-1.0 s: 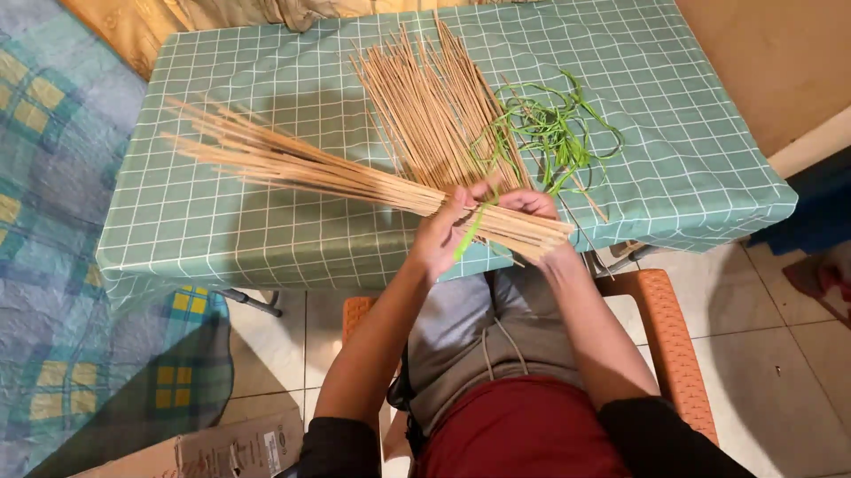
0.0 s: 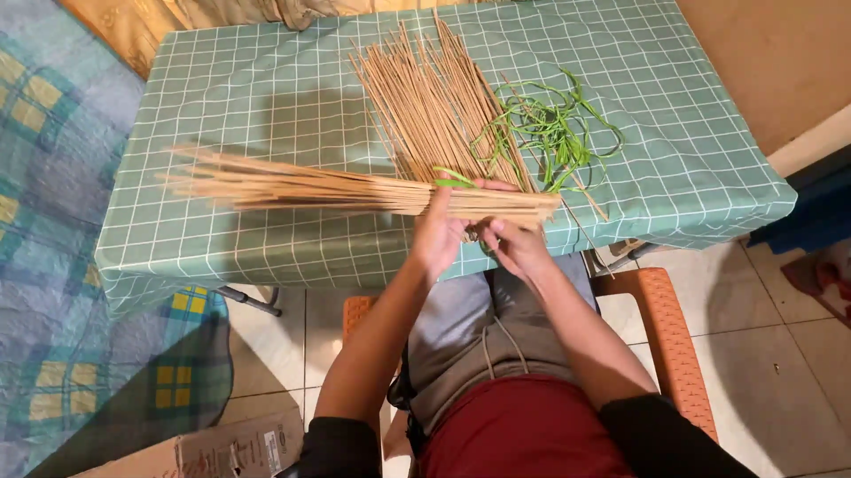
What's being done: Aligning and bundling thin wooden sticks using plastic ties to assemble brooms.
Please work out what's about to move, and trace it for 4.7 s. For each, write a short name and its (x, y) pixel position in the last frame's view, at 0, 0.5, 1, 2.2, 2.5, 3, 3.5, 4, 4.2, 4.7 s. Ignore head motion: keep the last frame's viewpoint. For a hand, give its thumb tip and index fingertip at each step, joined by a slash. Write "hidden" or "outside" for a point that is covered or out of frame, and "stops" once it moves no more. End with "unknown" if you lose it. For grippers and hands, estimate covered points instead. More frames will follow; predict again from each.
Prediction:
long bundle of thin wooden sticks: (366, 194) (350, 194) (339, 195) (312, 195) (327, 194) (305, 179) (308, 193) (328, 202) (310, 168) (317, 164)
green plastic tie: (456, 182) (443, 184) (466, 177) (467, 195) (467, 198) (483, 218) (469, 189) (482, 198) (484, 217) (484, 218)
left hand: (445, 177)/(472, 186) (440, 173)/(471, 173) (428, 170)/(444, 180) (446, 177)/(447, 171) (427, 182)/(440, 179) (452, 186)/(457, 192) (429, 176)/(430, 176) (441, 189)/(440, 190) (458, 205)/(461, 206) (457, 210)/(455, 191)
right hand: (480, 226)/(480, 184) (485, 216)/(492, 216) (524, 193)/(520, 193) (498, 190)/(491, 191) (481, 224)/(475, 232) (516, 189)/(497, 195) (504, 235)/(500, 238) (498, 241)/(492, 237) (519, 194)/(509, 193) (520, 183)/(515, 180)

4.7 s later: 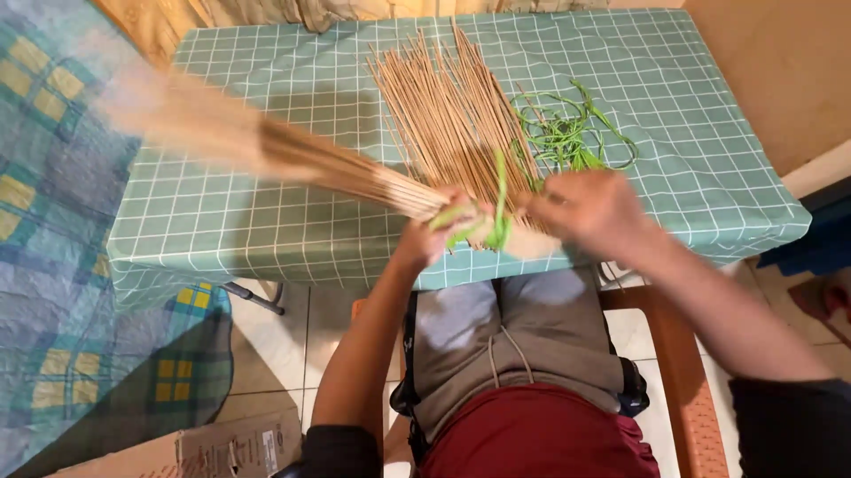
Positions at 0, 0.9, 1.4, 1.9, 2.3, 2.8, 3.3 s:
long bundle of thin wooden sticks: (332, 166) (335, 175) (326, 189) (326, 180) (300, 187) (320, 183) (322, 185)
green plastic tie: (495, 227) (491, 223) (485, 202) (476, 219) (484, 215) (479, 216) (478, 206)
left hand: (467, 218)/(467, 199) (456, 200)/(459, 207) (434, 186)/(441, 189) (446, 187)/(460, 190) (464, 217)/(473, 190) (472, 197)/(453, 193) (473, 206)/(461, 199)
right hand: (533, 194)/(528, 191) (539, 218)/(522, 224) (505, 236)/(510, 245) (484, 213)/(480, 206) (494, 211)/(518, 187) (486, 209)/(516, 205) (476, 220)/(507, 207)

